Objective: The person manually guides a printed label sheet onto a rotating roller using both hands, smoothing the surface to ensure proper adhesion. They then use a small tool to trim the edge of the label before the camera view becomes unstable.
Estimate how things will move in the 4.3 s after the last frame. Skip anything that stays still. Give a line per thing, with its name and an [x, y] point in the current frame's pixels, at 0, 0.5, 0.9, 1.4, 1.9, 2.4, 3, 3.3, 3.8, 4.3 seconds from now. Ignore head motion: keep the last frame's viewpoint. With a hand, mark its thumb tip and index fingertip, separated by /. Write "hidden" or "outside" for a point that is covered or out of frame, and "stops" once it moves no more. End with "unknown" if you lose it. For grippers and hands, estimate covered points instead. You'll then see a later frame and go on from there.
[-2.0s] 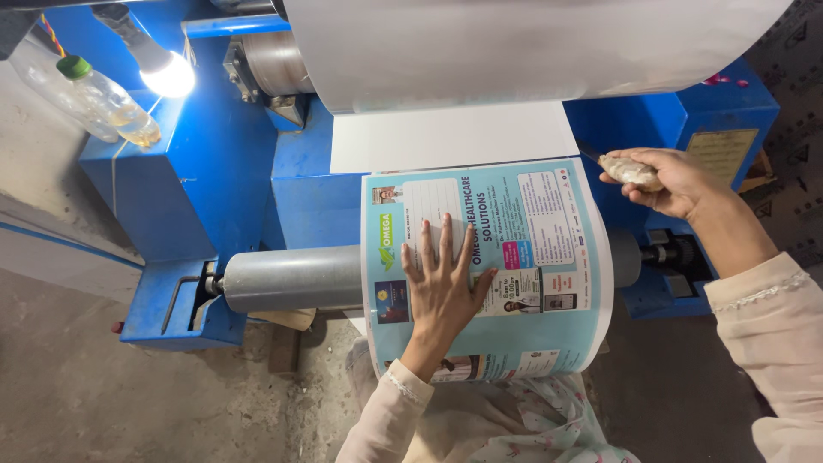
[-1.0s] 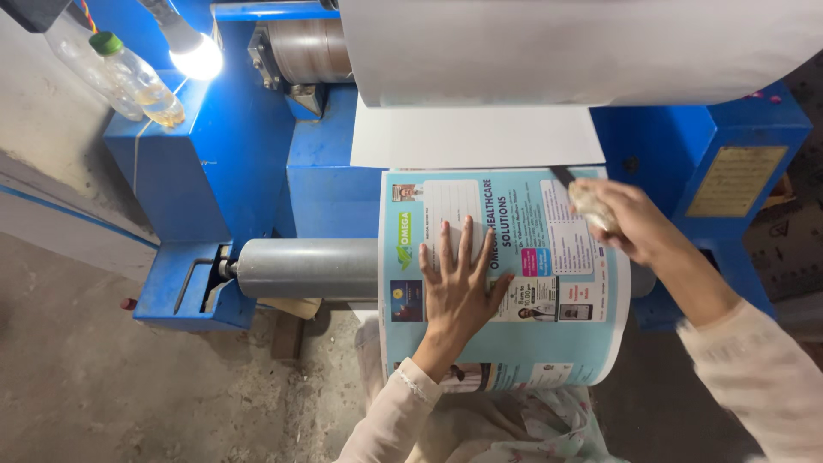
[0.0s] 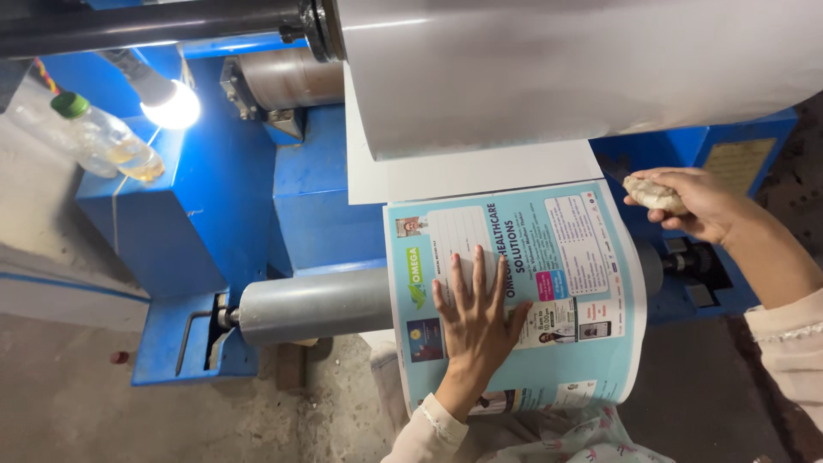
knife with cloth-wrapped handle: [643, 190] [653, 174] [512, 211] [409, 323] [746, 239] [762, 238] [780, 94] [822, 107] stops
printed light-blue label sheet roll: [514, 296] [511, 280] [510, 285] [524, 283] [505, 274] [504, 272] [508, 278] [506, 285] [496, 314] [492, 303]
left hand: [529, 301]/[499, 258] [529, 302]/[500, 258] [530, 302]/[502, 258] [538, 307]/[513, 259] [516, 287]/[493, 245] [517, 299]/[491, 261] [518, 300]/[492, 261] [519, 316]/[493, 277] [510, 256]/[483, 230] [482, 223]/[461, 214]
right hand: [658, 172]/[635, 179] [665, 160]/[637, 169] [519, 199]/[500, 202] [472, 323]/[443, 304] [725, 255]/[757, 231] [724, 261]/[753, 240] [782, 118]/[774, 96] [592, 151]/[562, 168] [559, 214]/[557, 213] [567, 197]/[564, 198]

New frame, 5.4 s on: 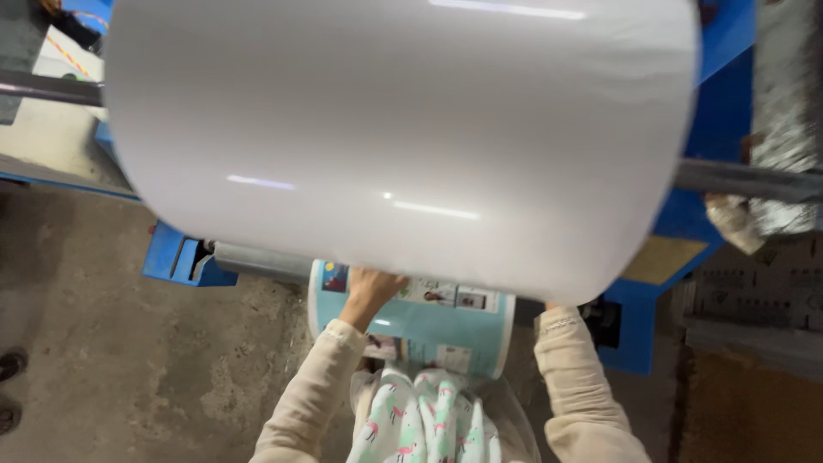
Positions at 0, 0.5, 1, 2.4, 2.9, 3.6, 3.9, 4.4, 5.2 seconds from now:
printed light-blue label sheet roll: [414, 319] [439, 332] [425, 348] [411, 295] [415, 316] [418, 305] [413, 301] [408, 298] [405, 301]
left hand: [410, 264]/[402, 248] [406, 268]/[395, 258] [395, 305]/[382, 300] [431, 227]/[420, 217] [429, 231]/[419, 222] [424, 235]/[412, 229] [427, 229]/[415, 222] stops
right hand: [517, 206]/[521, 211] [540, 108]/[537, 122] [479, 217]/[471, 222] [516, 189]/[513, 185] [530, 170]/[524, 161] outside outside outside outside

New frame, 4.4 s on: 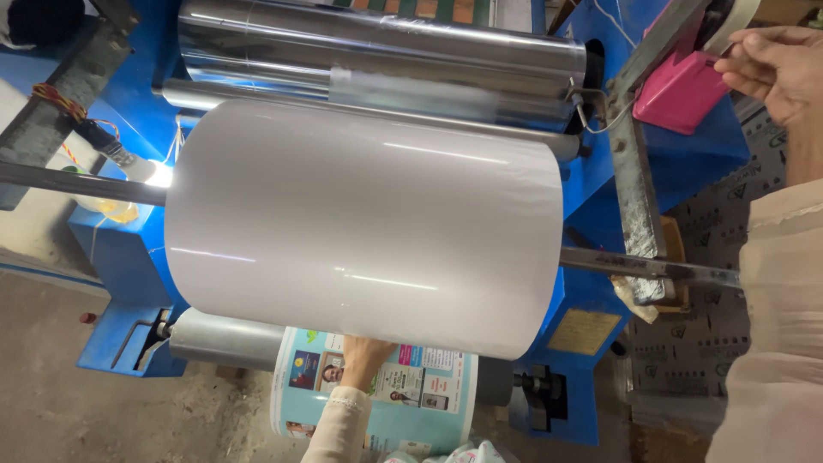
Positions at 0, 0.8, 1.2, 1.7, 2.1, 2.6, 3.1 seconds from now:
printed light-blue label sheet roll: [375, 388] [372, 391] [373, 394] [373, 396] [375, 395] [375, 404] [377, 419]
strip of clear tape: [724, 49] [716, 93] [712, 92] hidden hidden hidden hidden
left hand: [401, 320]/[393, 313] [397, 321]/[390, 315] [395, 325]/[387, 324] [395, 334]/[387, 329] [395, 346]/[382, 335] [399, 346]/[391, 332] [398, 339]/[393, 316]
right hand: [755, 39]/[745, 39] [698, 116]/[707, 107] [688, 115]/[697, 98] [689, 208]/[682, 197] [455, 347]/[456, 354] [430, 296]/[433, 300] [431, 292]/[434, 293]

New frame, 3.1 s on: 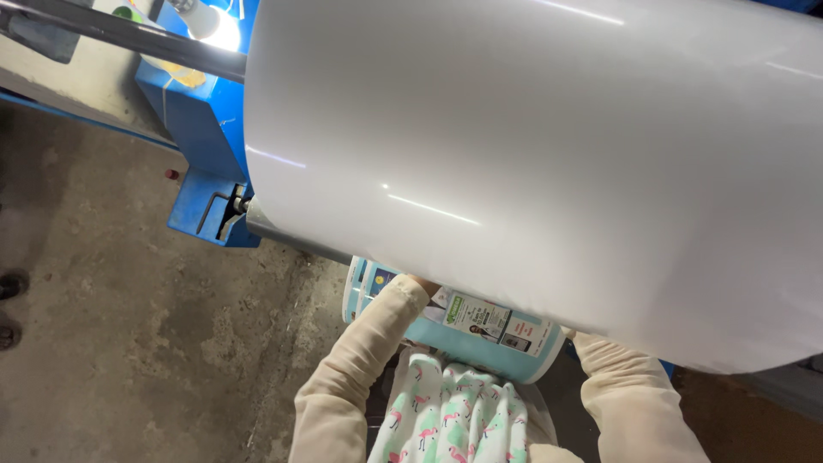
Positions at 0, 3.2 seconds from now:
printed light-blue label sheet roll: [454, 322] [483, 305]
right hand: [526, 198]/[528, 199] [638, 421]/[633, 408]

